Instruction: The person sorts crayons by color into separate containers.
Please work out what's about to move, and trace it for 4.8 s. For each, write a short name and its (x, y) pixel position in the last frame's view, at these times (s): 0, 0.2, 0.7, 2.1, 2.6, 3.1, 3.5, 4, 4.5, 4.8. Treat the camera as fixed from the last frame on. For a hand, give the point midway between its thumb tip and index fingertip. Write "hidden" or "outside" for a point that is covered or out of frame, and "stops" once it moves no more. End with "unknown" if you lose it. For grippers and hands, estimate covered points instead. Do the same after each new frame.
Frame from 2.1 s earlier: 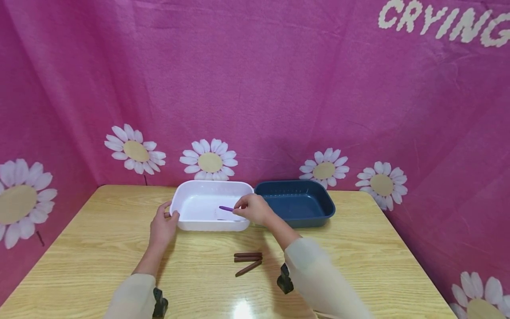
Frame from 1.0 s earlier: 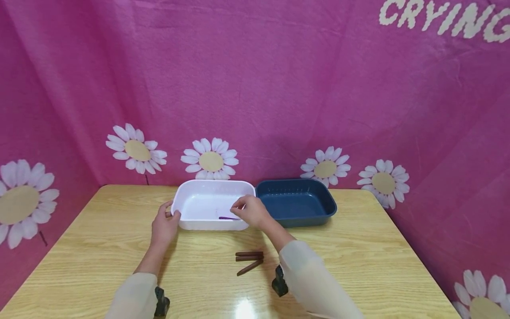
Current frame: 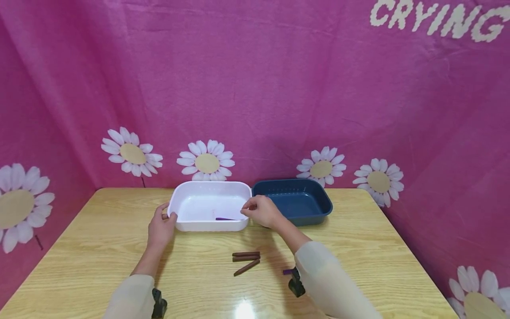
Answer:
right hand: (246, 209) (250, 211) (259, 217) (284, 248) (293, 259) (299, 262) (304, 263) stops

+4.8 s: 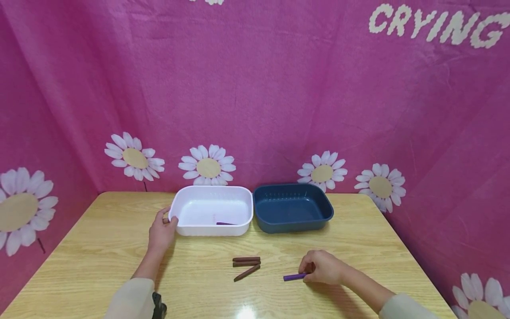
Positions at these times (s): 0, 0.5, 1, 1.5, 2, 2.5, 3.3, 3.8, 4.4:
purple crayon: (296, 276) (296, 277) (293, 266) (285, 258) (280, 246) (270, 242) (258, 233) (251, 229) (243, 223)
right hand: (303, 272) (303, 271) (300, 263) (293, 255) (289, 244) (280, 240) (267, 232) (261, 228) (254, 223)

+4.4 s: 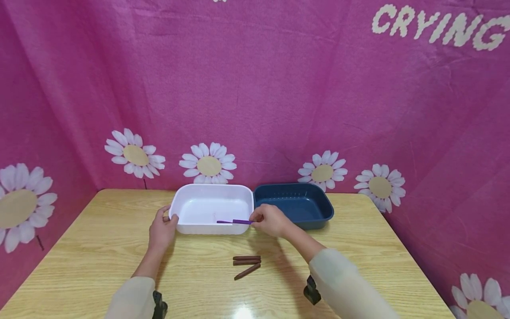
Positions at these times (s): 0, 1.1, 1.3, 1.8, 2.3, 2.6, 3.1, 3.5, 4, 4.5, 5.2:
purple crayon: (244, 222) (231, 212) (228, 213) (227, 211) (227, 212) (226, 222) stops
right hand: (255, 221) (242, 212) (240, 213) (237, 212) (237, 212) (236, 214) (236, 213) (236, 212) (239, 208) (253, 203) (286, 200)

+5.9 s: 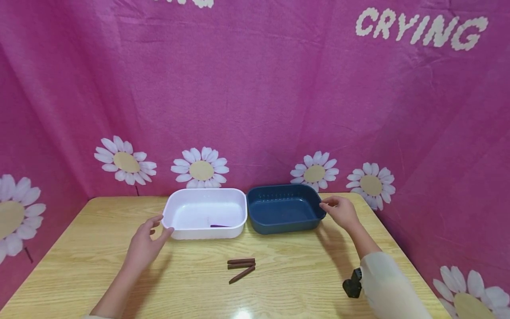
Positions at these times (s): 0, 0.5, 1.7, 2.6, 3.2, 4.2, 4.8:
brown crayon: (241, 275) (241, 275) (243, 274) (242, 258) (242, 235) (263, 215) (267, 214)
left hand: (174, 219) (196, 232) (243, 275) (241, 259) (242, 237) (262, 217) (266, 214)

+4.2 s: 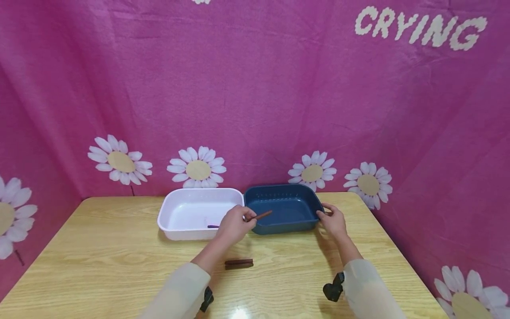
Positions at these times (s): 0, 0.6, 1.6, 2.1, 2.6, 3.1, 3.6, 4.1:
left hand: (260, 218) (264, 214) (269, 214) (268, 213) (268, 215) (267, 217) (261, 225) (253, 238)

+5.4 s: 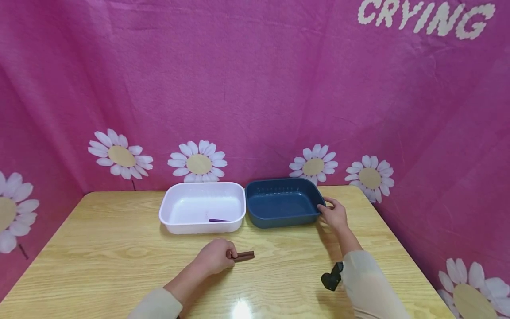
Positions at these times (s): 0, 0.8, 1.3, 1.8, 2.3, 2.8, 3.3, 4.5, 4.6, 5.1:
brown crayon: (241, 258) (241, 253) (246, 242) (249, 235) (257, 223) (262, 207) (262, 202) (268, 208) (266, 216) hidden
left hand: (238, 257) (238, 253) (243, 242) (247, 236) (256, 224) (261, 209) (261, 205) (266, 206) stops

